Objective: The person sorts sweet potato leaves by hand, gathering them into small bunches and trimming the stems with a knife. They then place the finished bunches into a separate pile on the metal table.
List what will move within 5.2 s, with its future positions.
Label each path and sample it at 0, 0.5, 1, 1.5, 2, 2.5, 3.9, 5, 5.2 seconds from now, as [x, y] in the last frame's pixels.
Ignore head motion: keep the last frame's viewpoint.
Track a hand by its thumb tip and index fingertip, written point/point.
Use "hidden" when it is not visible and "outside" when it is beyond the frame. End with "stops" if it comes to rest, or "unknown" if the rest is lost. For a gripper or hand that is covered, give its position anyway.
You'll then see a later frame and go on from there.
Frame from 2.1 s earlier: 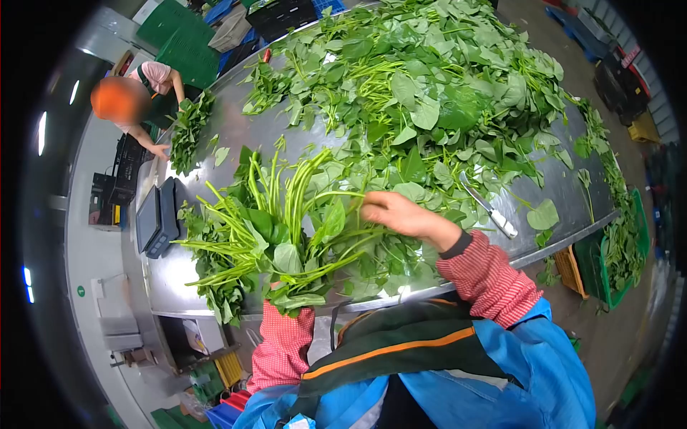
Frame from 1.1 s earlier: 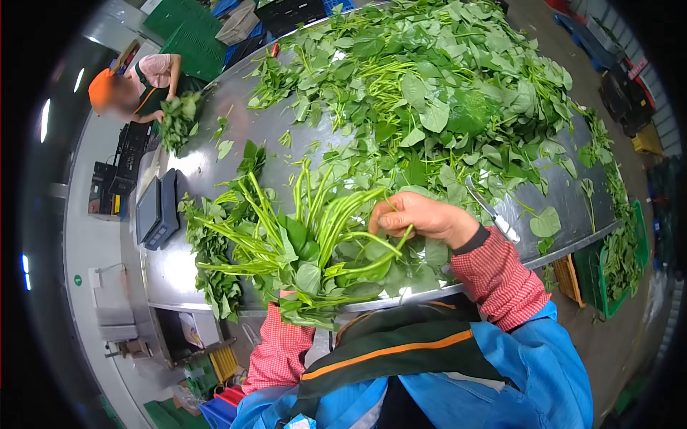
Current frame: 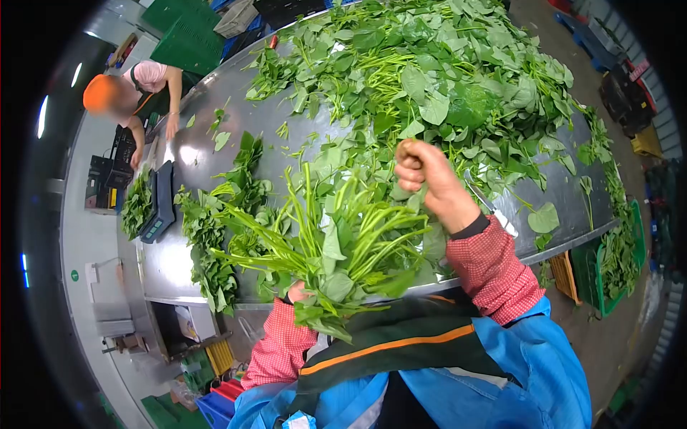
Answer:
bunch of sweet potato leaves: hidden [334, 252] [324, 241] [314, 230] [306, 220] [363, 222] [411, 217] [350, 267] [342, 267]
right hand: [407, 145]/[401, 156] [373, 191]/[378, 199] [375, 176]/[386, 192] [407, 160]/[415, 161] [401, 209]/[361, 191] [380, 171]/[366, 166] [369, 170]/[367, 163] [303, 247]/[306, 239] [287, 261]/[289, 239]

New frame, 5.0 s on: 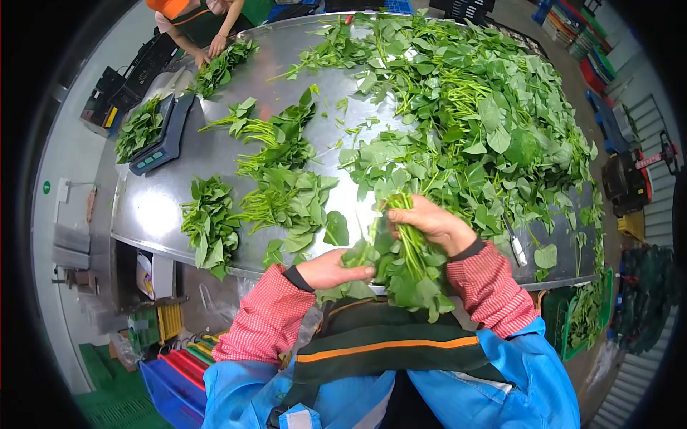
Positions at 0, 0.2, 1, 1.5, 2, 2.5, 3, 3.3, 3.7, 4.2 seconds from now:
bunch of sweet potato leaves: [406, 252] [398, 250] [442, 184] [384, 178] [264, 145] [188, 152] stops
left hand: [371, 271]/[373, 271] [377, 275]/[378, 265] [353, 302]/[357, 253] [392, 217]/[377, 144] [253, 139]/[244, 127] [217, 158]/[192, 146] [213, 138]/[198, 117] [282, 169]/[286, 140] [401, 241]/[401, 221] [473, 231]/[472, 214]
right hand: [386, 217]/[377, 211] [372, 227]/[368, 205] [463, 186]/[466, 174] [359, 198]/[362, 182] [263, 126]/[279, 87] [309, 166]/[312, 156] [316, 177]/[319, 168] [362, 177]/[365, 173] [491, 175]/[491, 170] [568, 139]/[575, 143]

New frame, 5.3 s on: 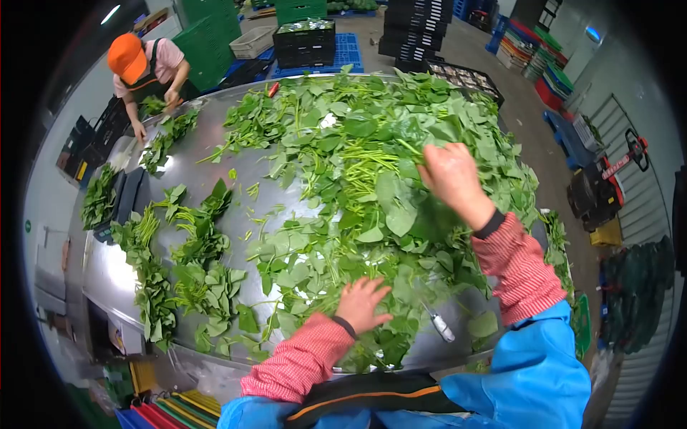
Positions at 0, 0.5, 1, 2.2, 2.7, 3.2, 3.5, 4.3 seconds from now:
bunch of sweet potato leaves: [384, 184] [368, 184] [380, 177] [430, 182] [528, 179] [470, 274] [408, 305] [354, 317]
left hand: [389, 316]/[388, 287] [373, 327]/[377, 297] [373, 325]/[377, 295] [399, 163]/[395, 143] [387, 184]/[377, 162] [487, 287]/[461, 204] [419, 308]/[418, 270] [361, 319]/[370, 305]
right hand: [427, 165]/[433, 160] [362, 194]/[365, 158] [373, 166]/[373, 144] [426, 164]/[430, 142] [565, 150]/[556, 147] [486, 233]/[484, 220] [415, 287]/[426, 259] [423, 334]/[425, 318]

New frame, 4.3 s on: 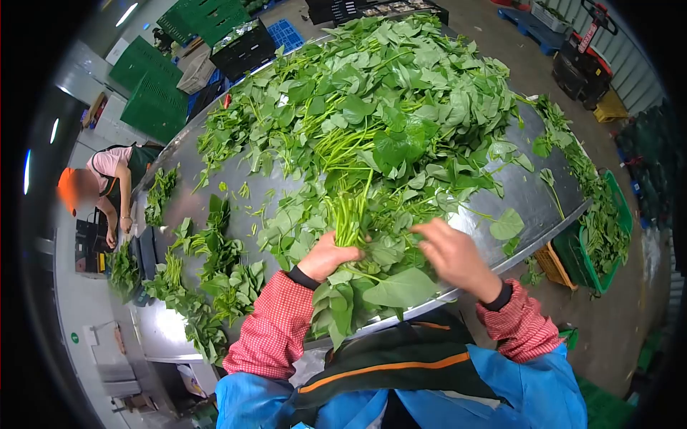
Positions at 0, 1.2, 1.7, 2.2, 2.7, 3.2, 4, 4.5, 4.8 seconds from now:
bunch of sweet potato leaves: [360, 257] [353, 237] [341, 262] [335, 267] stops
small bunch of sweet potato sprigs: hidden hidden hidden hidden hidden [256, 299] [260, 291] [184, 300] [235, 288]
left hand: [361, 254]/[368, 239] [362, 277]/[340, 240] [338, 288]/[313, 270] [314, 275]/[304, 259] [278, 299]/[280, 299] [254, 296]/[258, 297] [266, 291]/[273, 293] [189, 299]/[196, 297] [245, 296]/[250, 299]
right hand: [422, 247]/[418, 229] [494, 218]/[499, 207] [347, 274]/[361, 254] [370, 248]/[379, 243] [341, 263]/[350, 256] [322, 348]/[321, 341] [297, 308]/[299, 306] [304, 323]/[307, 315] [302, 325]/[310, 322]

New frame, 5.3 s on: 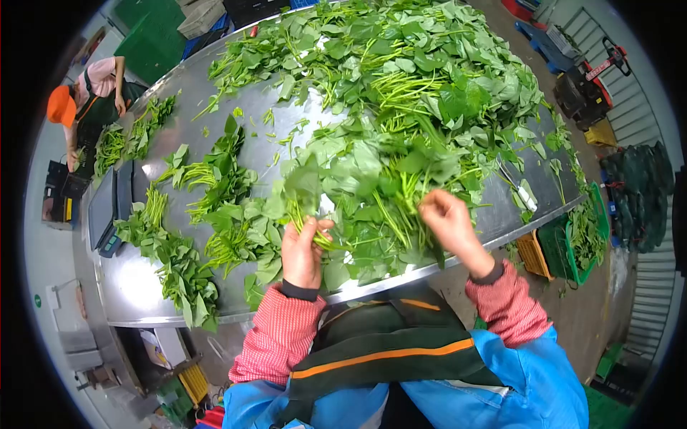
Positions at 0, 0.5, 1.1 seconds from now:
small bunch of sweet potato sprigs: [303, 204] [345, 214] [328, 222]
left hand: [312, 218]/[313, 217] [360, 224]/[362, 224] [338, 233]/[338, 227]
right hand: [421, 207]/[423, 208] [366, 277]/[362, 272] [354, 222]/[354, 232]

